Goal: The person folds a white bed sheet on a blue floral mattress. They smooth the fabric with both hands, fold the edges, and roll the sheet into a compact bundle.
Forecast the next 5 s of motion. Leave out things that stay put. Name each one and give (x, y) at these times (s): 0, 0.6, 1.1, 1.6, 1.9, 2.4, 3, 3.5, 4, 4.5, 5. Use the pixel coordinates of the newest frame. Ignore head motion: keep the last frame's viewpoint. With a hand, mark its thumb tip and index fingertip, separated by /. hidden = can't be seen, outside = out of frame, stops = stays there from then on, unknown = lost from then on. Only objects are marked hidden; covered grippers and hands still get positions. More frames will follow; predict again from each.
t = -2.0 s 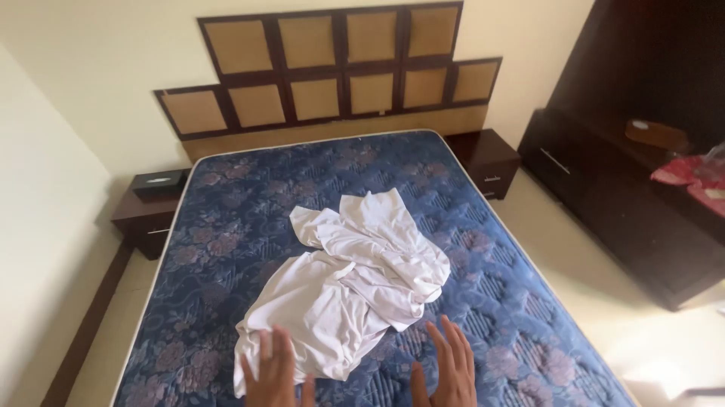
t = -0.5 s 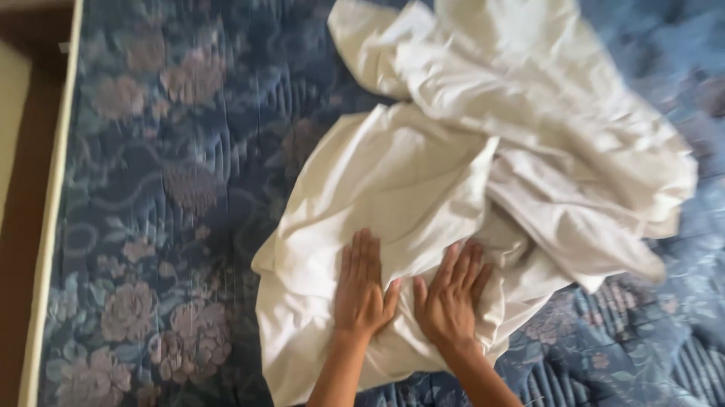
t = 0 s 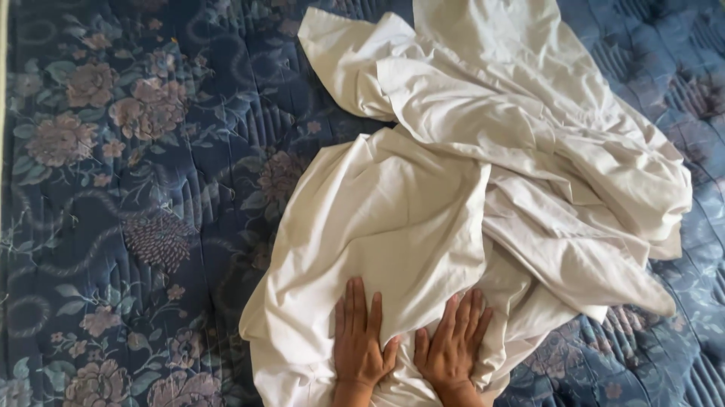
white bed sheet: (470, 192) (487, 206) (476, 218) (445, 227) (429, 229) (418, 252) (437, 237) (422, 292) (415, 335) (382, 359) (394, 379)
left hand: (400, 334)/(377, 292) (378, 329)/(368, 291) (339, 394)/(326, 358) (344, 404)/(323, 369) (347, 399)/(327, 366) (342, 402)/(324, 368) (347, 406)/(320, 373) (358, 406)/(333, 374) outside/(324, 380) outside outside
right hand: (420, 327)/(456, 297) (412, 328)/(438, 289) (367, 399)/(388, 353) outside/(380, 371) outside/(380, 372) outside/(377, 371) outside/(369, 377) outside/(385, 373) outside/(363, 404) outside outside

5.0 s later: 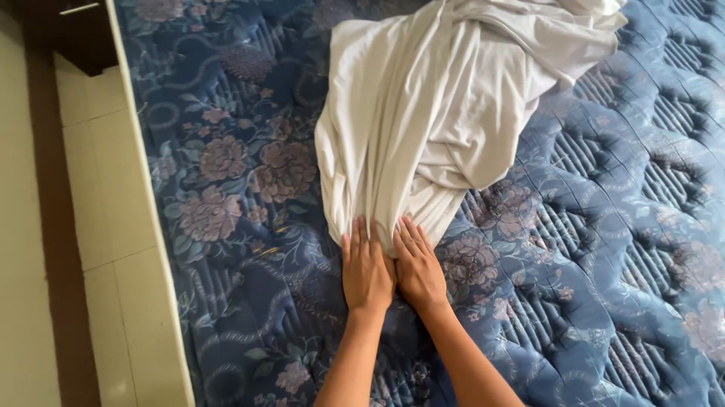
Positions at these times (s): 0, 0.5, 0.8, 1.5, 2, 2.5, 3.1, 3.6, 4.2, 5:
white bed sheet: (447, 85) (444, 70) (430, 78) (431, 78) (434, 87) (416, 104) (415, 101) (441, 104) (434, 94) (477, 95)
left hand: (384, 249)/(370, 219) (391, 262)/(374, 229) (385, 259)/(369, 226) (375, 280)/(362, 246) (369, 287)/(360, 252) (370, 258)/(350, 225) (377, 201)/(361, 182) (324, 259)/(305, 233) (305, 317)/(287, 289) (591, 314)/(567, 220)
right hand: (395, 254)/(397, 226) (395, 265)/(396, 237) (389, 257)/(390, 228) (380, 284)/(383, 254) (385, 281)/(380, 260) (401, 254)/(426, 216) (393, 240)/(399, 207) (345, 298)/(329, 262) (319, 371)/(308, 322) outside

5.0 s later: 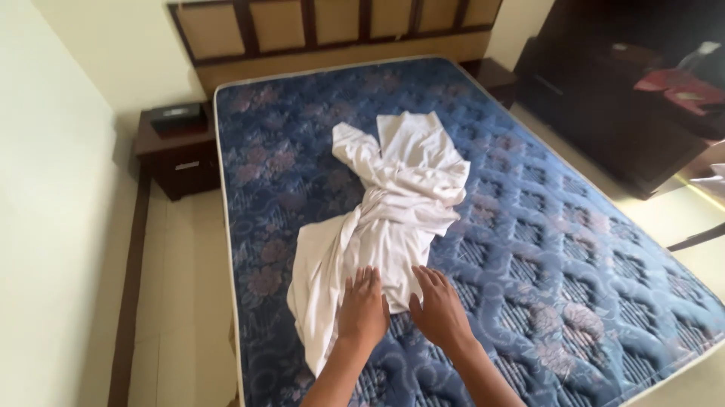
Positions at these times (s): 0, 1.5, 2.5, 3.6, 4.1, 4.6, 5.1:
left hand: (381, 297)/(373, 269) (453, 264)/(437, 233) (508, 235)/(490, 207) (624, 246)/(602, 225) (669, 270)/(642, 247) (684, 239)/(659, 218) (708, 227)/(685, 207)
right hand: (415, 296)/(417, 266) (499, 261)/(496, 227) (534, 231)/(527, 199) (647, 231)/(637, 193) (701, 268)/(687, 226) (713, 238)/(701, 198) outside/(713, 183)

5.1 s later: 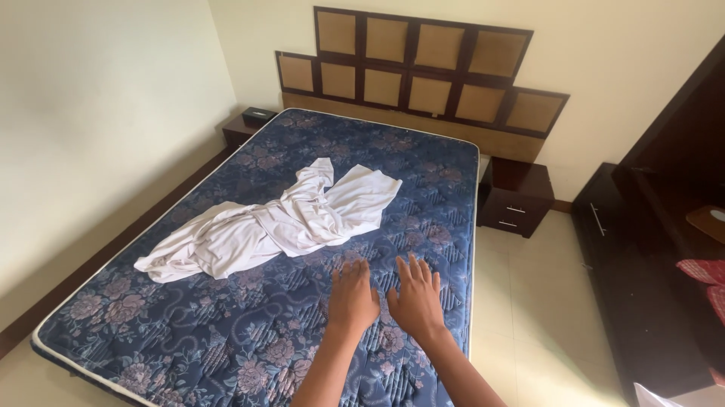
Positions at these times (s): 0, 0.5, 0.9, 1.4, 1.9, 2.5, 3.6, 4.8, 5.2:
left hand: (373, 289)/(362, 259) (383, 289)/(367, 263) (403, 285)/(383, 262) (419, 280)/(397, 261) (419, 279)/(398, 262) (421, 245)/(398, 234) (395, 191)/(377, 184) (345, 202)/(330, 200) (321, 213)/(306, 216)
right hand: (394, 290)/(403, 257) (409, 290)/(413, 257) (429, 281)/(430, 250) (439, 279)/(435, 248) (447, 272)/(440, 243) (438, 229)/(428, 204) (402, 175)/(392, 158) (352, 192)/(338, 183) (331, 200)/(317, 193)

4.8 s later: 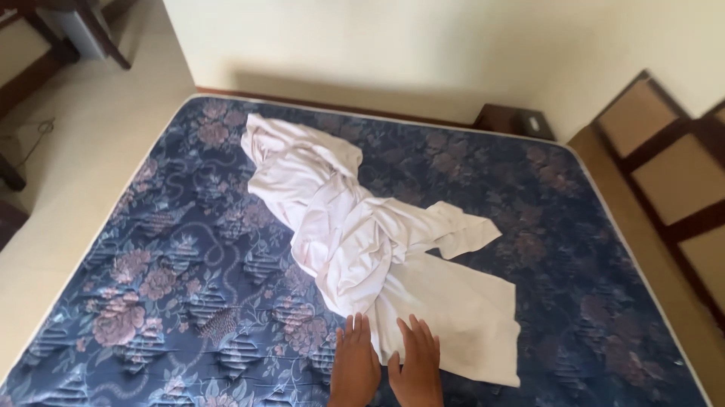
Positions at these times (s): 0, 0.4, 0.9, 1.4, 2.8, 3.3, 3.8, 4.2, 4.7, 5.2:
white bed sheet: (368, 243) (368, 243) (404, 253) (402, 254) (393, 264) (400, 268) (399, 272) (402, 280) (403, 266) (397, 262)
left hand: (369, 348)/(363, 318) (365, 306)/(352, 286) (362, 291)/(353, 275) (359, 296)/(357, 279) (368, 306)/(358, 288) (361, 293)/(349, 273) (355, 292)/(350, 272) (363, 301)/(358, 279) (387, 353)/(387, 325) (403, 387)/(397, 359)
right hand: (397, 354)/(401, 320) (390, 314)/(391, 286) (379, 301)/(376, 280) (379, 302)/(378, 285) (386, 289)/(385, 272) (378, 261)/(370, 248) (374, 262)/(372, 248) (396, 291)/(391, 277) (424, 354)/(423, 328) (447, 383)/(437, 355)

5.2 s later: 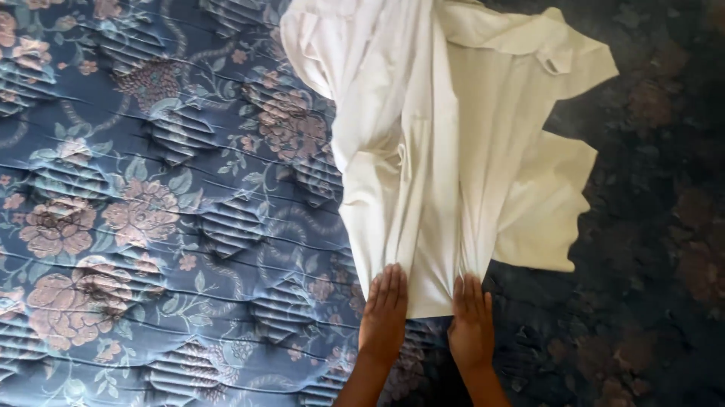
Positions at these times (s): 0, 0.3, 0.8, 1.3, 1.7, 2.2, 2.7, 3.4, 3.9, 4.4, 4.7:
white bed sheet: (442, 124) (440, 141) (447, 172) (450, 179) (453, 181) (461, 171) (472, 167) (464, 185) (463, 169) (448, 201) (450, 180)
left hand: (400, 308)/(401, 271) (404, 331)/(404, 297) (380, 299)/(371, 264) (371, 249)/(360, 223) (368, 252)/(362, 228) (368, 229)/(359, 203) (477, 311)/(472, 284) (483, 336)/(473, 305) (365, 243)/(353, 216) (371, 215)/(365, 181) (372, 204)/(365, 172)
right hand: (460, 312)/(459, 278) (460, 329)/(459, 293) (433, 312)/(436, 279) (375, 278)/(391, 254) (380, 278)/(390, 255) (380, 264)/(391, 240) (496, 328)/(496, 302) (500, 334)/(506, 310) (411, 269)/(423, 240) (372, 230)/(386, 204) (377, 222)/(389, 195)

